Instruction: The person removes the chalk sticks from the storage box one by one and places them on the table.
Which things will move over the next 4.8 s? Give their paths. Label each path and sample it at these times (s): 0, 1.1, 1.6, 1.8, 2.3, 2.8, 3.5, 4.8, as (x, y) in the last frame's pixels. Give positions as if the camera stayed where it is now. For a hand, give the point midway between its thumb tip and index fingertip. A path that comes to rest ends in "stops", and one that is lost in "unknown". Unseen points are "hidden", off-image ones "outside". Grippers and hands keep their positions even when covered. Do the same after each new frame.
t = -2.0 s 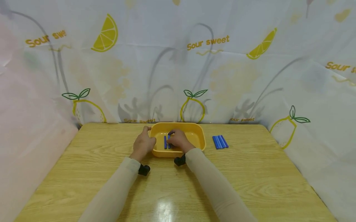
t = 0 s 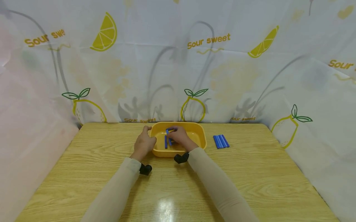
blue chalk stick: (169, 137) (172, 131) (176, 129) (177, 128) (183, 128) (193, 127) (202, 128) (224, 131)
right hand: (163, 133) (167, 126) (171, 124) (173, 123) (178, 122) (188, 121) (197, 122) (220, 125)

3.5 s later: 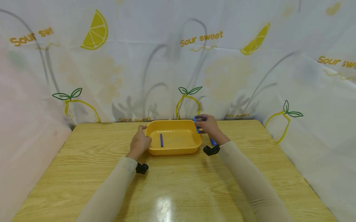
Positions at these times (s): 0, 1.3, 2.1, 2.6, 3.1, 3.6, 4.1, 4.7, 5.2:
blue chalk stick: (196, 126) (218, 128) (223, 135) stops
right hand: (192, 120) (215, 123) (219, 131) (219, 133) (219, 130) (216, 126) (211, 123) (203, 121) (192, 120)

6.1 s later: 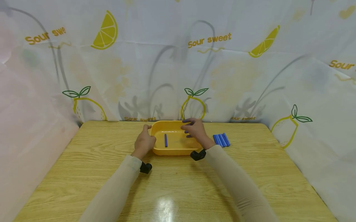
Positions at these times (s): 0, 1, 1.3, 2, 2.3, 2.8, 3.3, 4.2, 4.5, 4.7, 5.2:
right hand: (179, 125) (166, 129) (163, 128) (161, 132) (161, 134) (160, 136) (160, 137) (160, 138) (161, 138) (160, 137) (159, 134)

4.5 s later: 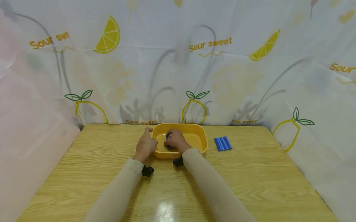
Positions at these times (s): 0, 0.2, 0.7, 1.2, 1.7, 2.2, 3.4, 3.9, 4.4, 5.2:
dark blue chalk stick: (168, 142) (168, 142) (166, 140) (169, 135) (177, 131) (186, 130) (215, 130) (224, 133) (229, 137) (231, 141)
right hand: (162, 141) (161, 140) (160, 137) (163, 131) (172, 127) (180, 126) (210, 125) (219, 128) (224, 133) (227, 137)

